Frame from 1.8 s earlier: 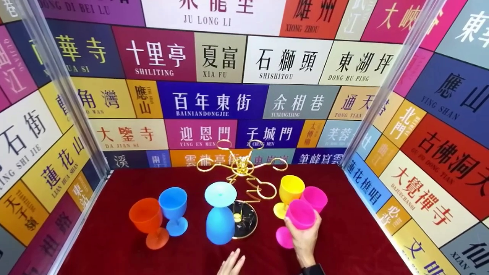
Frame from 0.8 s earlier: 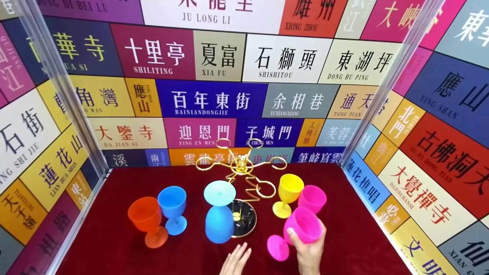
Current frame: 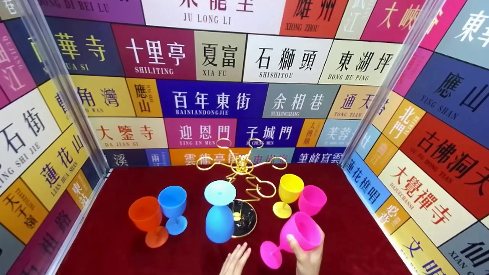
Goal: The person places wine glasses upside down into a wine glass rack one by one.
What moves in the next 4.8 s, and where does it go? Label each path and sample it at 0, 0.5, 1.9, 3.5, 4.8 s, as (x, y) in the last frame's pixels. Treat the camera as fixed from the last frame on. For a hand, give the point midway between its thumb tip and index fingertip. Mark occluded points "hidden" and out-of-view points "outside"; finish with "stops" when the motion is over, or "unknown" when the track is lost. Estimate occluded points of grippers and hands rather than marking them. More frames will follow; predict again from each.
pink plastic wine glass: (296, 237) (290, 242) (278, 251) (270, 253) (254, 255)
left hand: (258, 258) (260, 258) (263, 257) (256, 268) (232, 267)
right hand: (305, 226) (299, 230) (285, 239) unknown

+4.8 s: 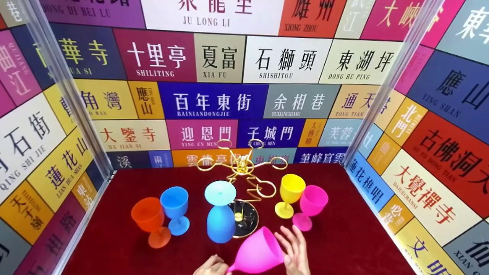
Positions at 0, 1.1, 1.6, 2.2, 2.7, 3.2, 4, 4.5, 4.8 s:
pink plastic wine glass: (255, 254) (258, 265) (260, 266) (260, 268) (257, 269) (252, 272) stops
left hand: (233, 267) (231, 267) (233, 268) (231, 268) (233, 269) (234, 268) (234, 268) (238, 267) (247, 263)
right hand: (295, 236) (291, 235) (277, 245) (268, 252) (255, 259) (254, 265) stops

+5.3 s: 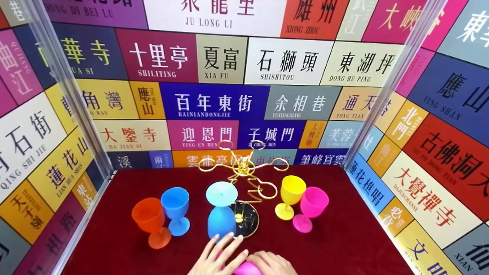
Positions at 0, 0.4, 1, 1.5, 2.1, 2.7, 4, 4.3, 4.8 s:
pink plastic wine glass: (247, 269) (246, 265) (252, 255) (256, 248) (259, 238) (258, 224) (254, 210) (253, 207) (254, 205)
left hand: (251, 260) (245, 258) (236, 257) (230, 256) (237, 261) (242, 259) (239, 261) stops
right hand: (252, 263) (252, 260) (256, 253) (256, 245) (259, 234) (259, 223) (256, 208) (255, 205) (255, 203)

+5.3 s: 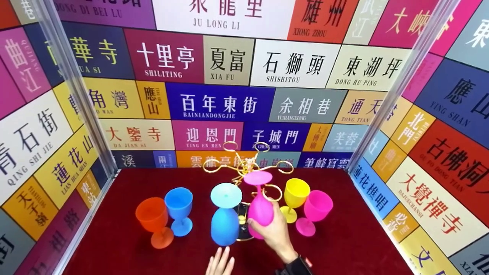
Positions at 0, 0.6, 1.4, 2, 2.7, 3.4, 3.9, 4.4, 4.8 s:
pink plastic wine glass: (261, 207) (265, 211) (274, 215) (275, 217) (272, 223) stops
right hand: (261, 205) (265, 207) (275, 210) (278, 214) (274, 218) (273, 217) (282, 223) (291, 234) (293, 234)

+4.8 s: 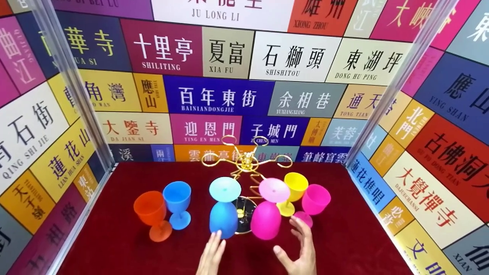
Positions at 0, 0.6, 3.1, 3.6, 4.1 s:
right hand: (292, 228) (296, 191) (251, 151) stops

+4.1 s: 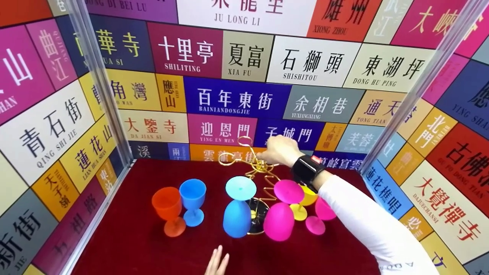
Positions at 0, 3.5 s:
pink plastic wine glass: (280, 217) (291, 184)
blue plastic wine glass: (238, 212) (292, 213)

